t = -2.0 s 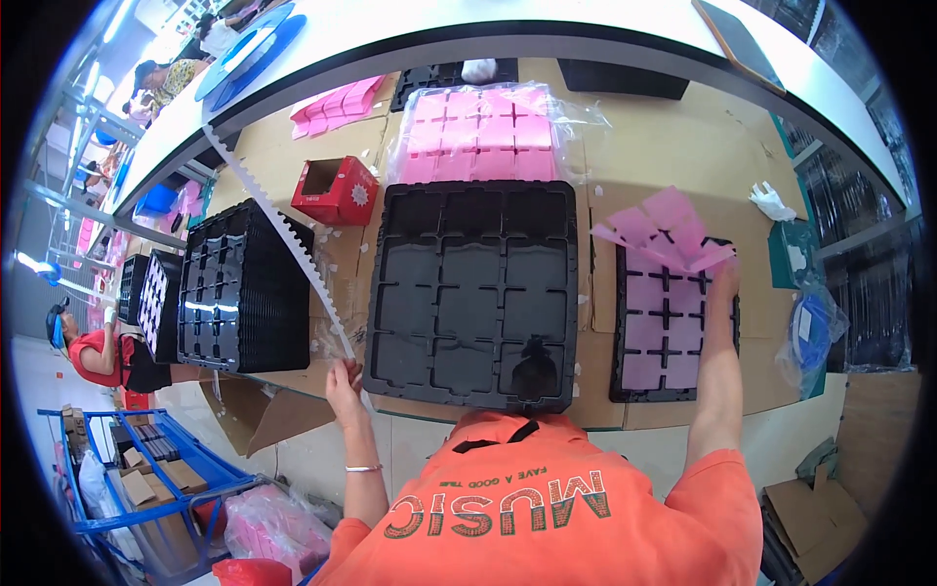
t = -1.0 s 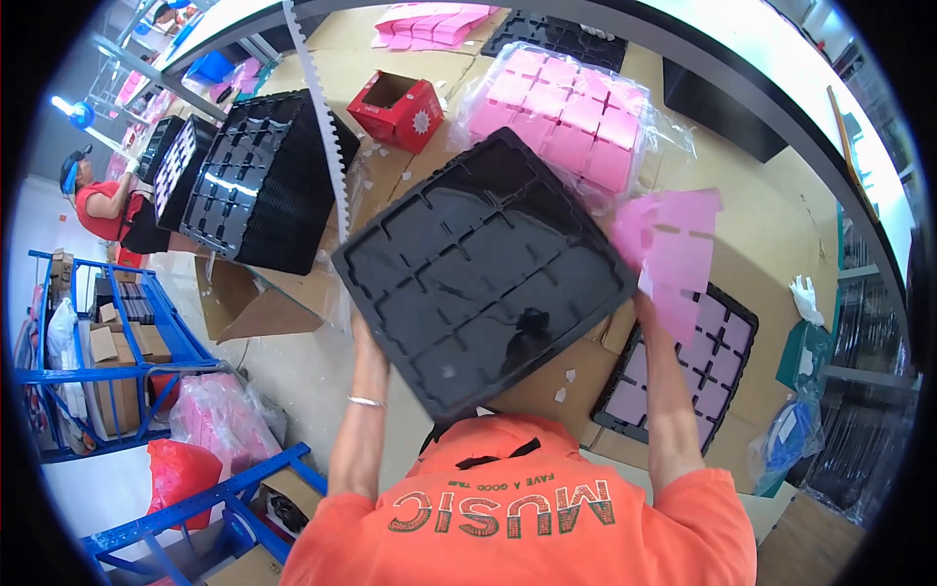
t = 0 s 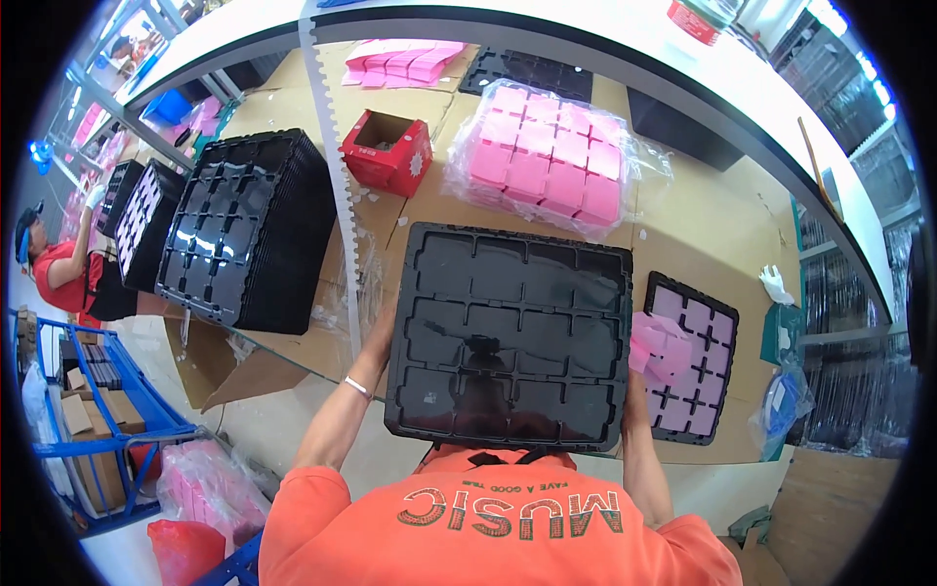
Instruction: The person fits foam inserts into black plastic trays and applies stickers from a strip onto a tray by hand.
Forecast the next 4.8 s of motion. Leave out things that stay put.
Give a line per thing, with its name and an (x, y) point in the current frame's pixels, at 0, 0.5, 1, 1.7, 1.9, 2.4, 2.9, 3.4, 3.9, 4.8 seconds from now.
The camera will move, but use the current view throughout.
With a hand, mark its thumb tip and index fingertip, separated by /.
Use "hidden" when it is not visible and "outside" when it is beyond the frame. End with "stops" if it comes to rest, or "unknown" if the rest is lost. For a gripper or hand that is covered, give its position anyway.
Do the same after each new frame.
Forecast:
pink foam insert sheet: (659, 346) (659, 337) (706, 286) (630, 292) (632, 289) (544, 246) (537, 251) (541, 229) (531, 281) (524, 301)
stack of black plastic trays: (508, 337) (509, 318) (522, 322) stops
black plastic tray: (508, 340) (507, 330) (526, 326) stops
left hand: (407, 295)/(422, 292) (408, 269)/(424, 269) (514, 242)/(510, 223) (558, 247)/(556, 236) (520, 270)/(527, 256) (427, 259)/(441, 254) (441, 260)/(453, 251) (422, 275)/(431, 269) (413, 332)/(423, 328) (397, 348)/(408, 339)
right hand: (629, 355)/(614, 347) (632, 335)/(613, 323) (699, 296)/(698, 285) (692, 351)/(687, 341) (694, 332)/(692, 319) (638, 240)/(638, 232) (623, 295)/(644, 263) (635, 304)/(632, 299) (617, 363)/(613, 354) (598, 387)/(597, 379)

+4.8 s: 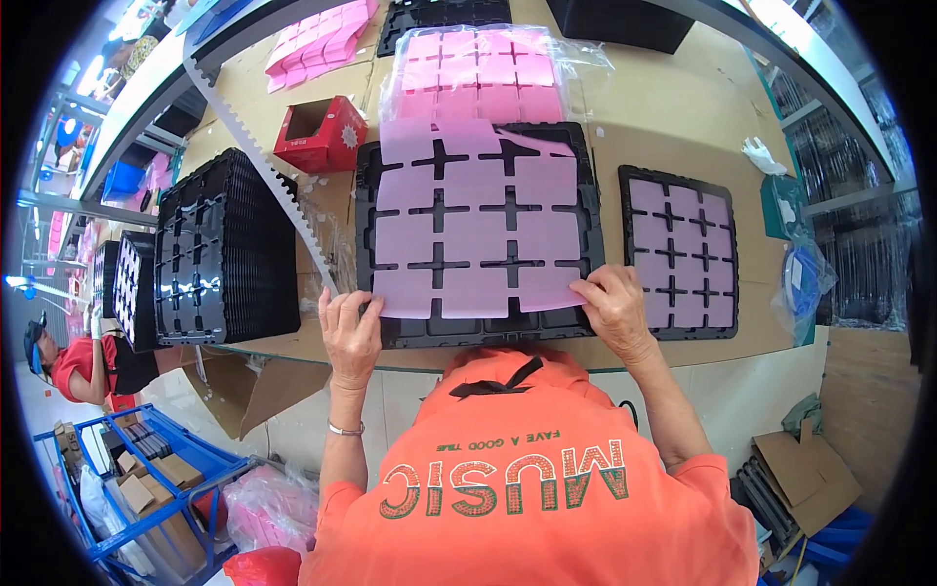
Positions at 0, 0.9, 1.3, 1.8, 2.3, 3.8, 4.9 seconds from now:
pink foam insert sheet: (477, 227) (481, 223) (480, 225) (528, 71) (464, 128) (479, 233) (479, 235)
left hand: (371, 311)/(378, 300) (386, 324)/(391, 314) (480, 318)/(450, 268) (352, 53)/(354, 36) (348, 211)/(354, 195) (357, 323)/(368, 301) (388, 243)/(381, 227)
right hand: (586, 295)/(580, 287) (603, 301)/(595, 273) (559, 283)/(547, 247) (655, 21)/(657, 9) (597, 193)/(588, 176) (591, 319)/(580, 301) (585, 221)/(575, 209)

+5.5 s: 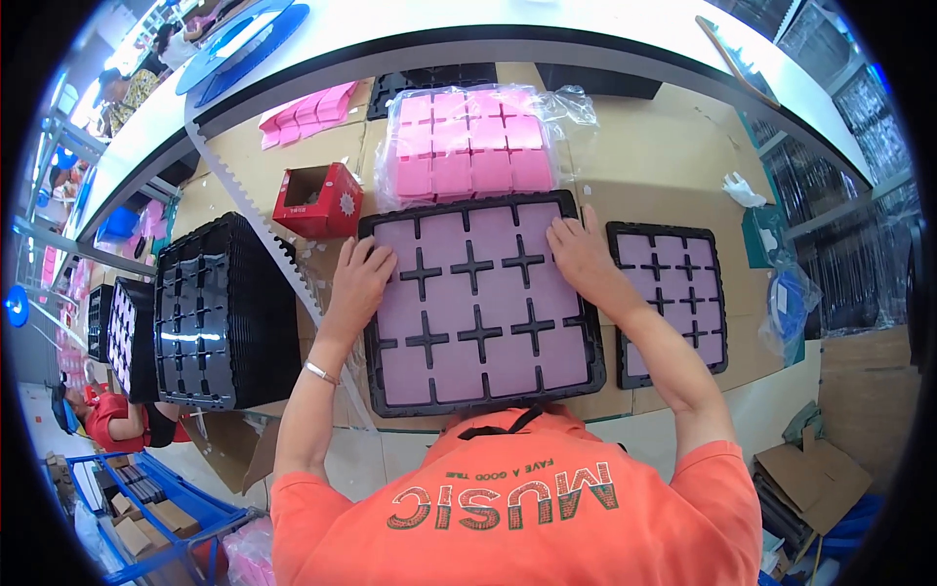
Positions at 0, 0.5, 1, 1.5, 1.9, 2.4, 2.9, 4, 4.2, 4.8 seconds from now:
pink foam insert sheet: (477, 302) (476, 295) (475, 293) (568, 275) (772, 319) (683, 337) (653, 300) (649, 307) (649, 309) (654, 312)
black plastic tray: (479, 303) (479, 303) (477, 313) (573, 371) (775, 327) (694, 338) (668, 298) (670, 301) (673, 302) (681, 306)
left hand: (385, 270)/(398, 251) (335, 299)/(336, 286) (358, 310)/(361, 302) (322, 363)/(320, 361) (653, 325)/(660, 310) (618, 329)/(619, 325) (581, 311)/(581, 303) (572, 324)/(567, 316) (569, 318)/(564, 309) (571, 313)/(571, 306)
right hand: (556, 249)/(548, 230) (608, 263)/(608, 268) (592, 274)/(591, 278) (765, 343)/(774, 322) (824, 378)/(823, 364) (743, 341)/(738, 334) (717, 294)/(712, 293) (719, 304)/(715, 306) (718, 310)/(717, 316) (723, 323)/(719, 332)

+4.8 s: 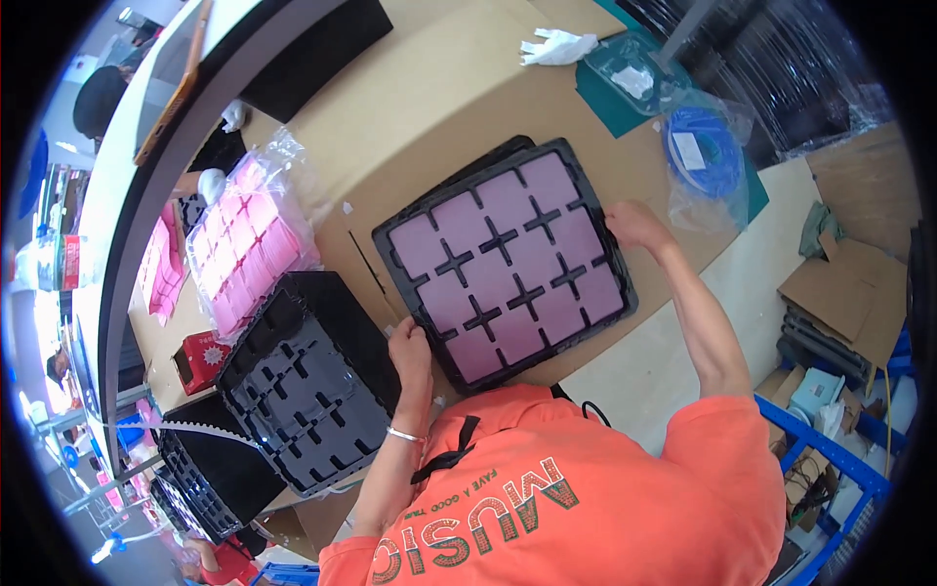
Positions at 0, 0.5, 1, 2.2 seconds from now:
pink foam insert sheet: (509, 267) (478, 261) (504, 263) (492, 248)
black plastic tray: (508, 267) (478, 263) (504, 263) (493, 248)
black tray lined with pink foam: (490, 158) (490, 158) hidden (497, 254)
left hand: (411, 327)/(414, 316) (409, 184)/(419, 173) (427, 186)/(440, 176) (388, 261)/(391, 263)
right hand: (612, 228)/(615, 238) (542, 353)/(536, 355) (557, 353)/(555, 360) (594, 237)/(591, 244)

